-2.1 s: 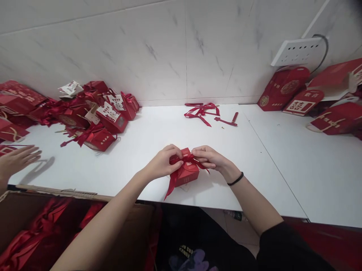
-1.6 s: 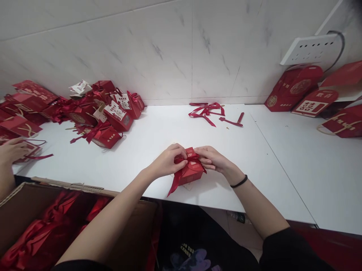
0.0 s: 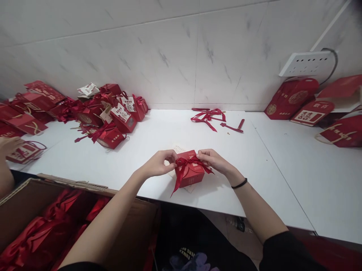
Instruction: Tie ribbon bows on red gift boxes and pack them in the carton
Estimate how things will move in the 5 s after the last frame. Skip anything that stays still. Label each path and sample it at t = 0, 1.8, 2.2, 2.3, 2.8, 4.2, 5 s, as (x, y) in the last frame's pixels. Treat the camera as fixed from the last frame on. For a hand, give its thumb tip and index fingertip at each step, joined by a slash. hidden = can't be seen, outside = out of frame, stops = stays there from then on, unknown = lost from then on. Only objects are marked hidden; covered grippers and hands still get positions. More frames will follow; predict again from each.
red gift box with ribbon bow: (189, 169) (183, 158) (190, 172) stops
left hand: (175, 164)/(177, 164) (186, 172)/(179, 170) (184, 172)/(178, 171) (181, 170)/(176, 170) (174, 166)/(174, 172) unknown

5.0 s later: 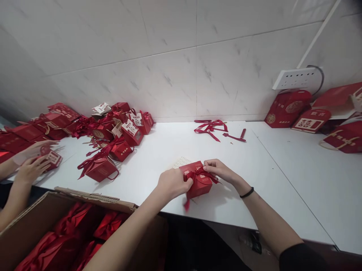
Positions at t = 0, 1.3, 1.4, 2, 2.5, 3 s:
left hand: (188, 177)/(181, 184) (191, 169)/(187, 173) (190, 169)/(185, 172) (186, 173)/(179, 182) (186, 176)/(180, 182) (179, 173)/(174, 179)

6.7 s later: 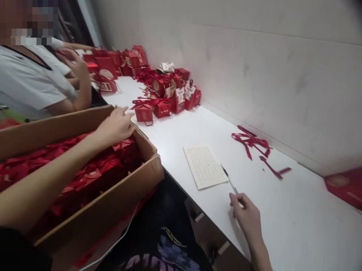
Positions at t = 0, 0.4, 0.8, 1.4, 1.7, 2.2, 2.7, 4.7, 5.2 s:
black and clear pen: (232, 184) (229, 176) (244, 177) (226, 179) (229, 184) (230, 184) (231, 184) hidden hidden
right hand: (228, 190)/(232, 201) (225, 172)/(227, 171) (242, 169)/(239, 164) (208, 171)/(213, 176) (209, 173)/(216, 182) (209, 175)/(217, 182) (210, 175)/(218, 182) (197, 128)/(193, 129) (192, 132)/(189, 134)

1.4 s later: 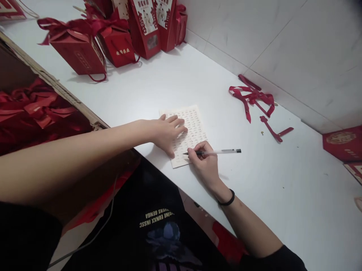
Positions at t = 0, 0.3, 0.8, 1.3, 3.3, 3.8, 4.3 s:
black and clear pen: (214, 152) (216, 158) (217, 157) (218, 157) hidden hidden (215, 141)
left hand: (173, 157)/(187, 133) (181, 152)/(188, 132) (176, 155)/(187, 132) (174, 156)/(186, 132) unknown
right hand: (189, 149)/(196, 154) (190, 151)/(200, 161) (191, 152)/(201, 162) (192, 152)/(202, 161) (172, 82)/(168, 84) (167, 91)/(164, 95) (155, 90)/(151, 91)

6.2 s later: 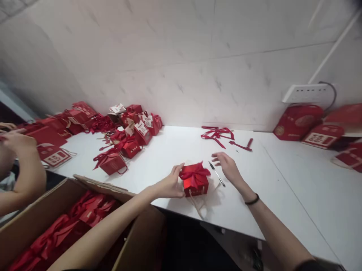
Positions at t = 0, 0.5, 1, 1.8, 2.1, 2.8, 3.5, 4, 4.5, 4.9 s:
shiny red gift box with rope handle: (195, 180) (199, 183) (201, 172) (201, 174) (202, 177) (199, 175) (198, 181) stops
left hand: (181, 194)/(182, 161) (201, 164)/(199, 166) (198, 173)/(196, 174) (195, 176)/(194, 176) (198, 176)/(195, 177) (198, 176)/(195, 177) (197, 173)/(195, 174) (198, 172)/(196, 174) stops
right hand: (218, 153)/(213, 157) (212, 150)/(212, 155) (194, 190)/(194, 187) (196, 183)/(192, 185) (192, 187)/(190, 191) (191, 188)/(193, 188) (206, 164)/(209, 166) (210, 171)/(214, 174) (219, 187)/(222, 194) (211, 195)/(216, 195)

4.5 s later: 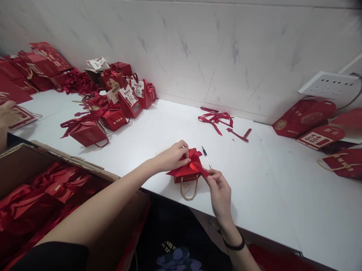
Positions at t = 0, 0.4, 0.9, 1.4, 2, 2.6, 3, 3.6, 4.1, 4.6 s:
left hand: (190, 160)/(187, 161) (190, 160)/(187, 160) (190, 162)/(187, 162) (190, 161)/(187, 161) (190, 161)/(186, 161) (189, 161)/(186, 162) (179, 152)/(173, 154) (181, 153)/(176, 159) (182, 152)/(176, 159) (184, 150)/(180, 159)
right hand: (209, 176)/(210, 183) (200, 184)/(205, 185) (172, 173)/(171, 177) (169, 179)/(170, 185) (206, 167)/(206, 179) (215, 177)/(217, 188) (203, 149)/(206, 159) (196, 153)/(199, 162) stops

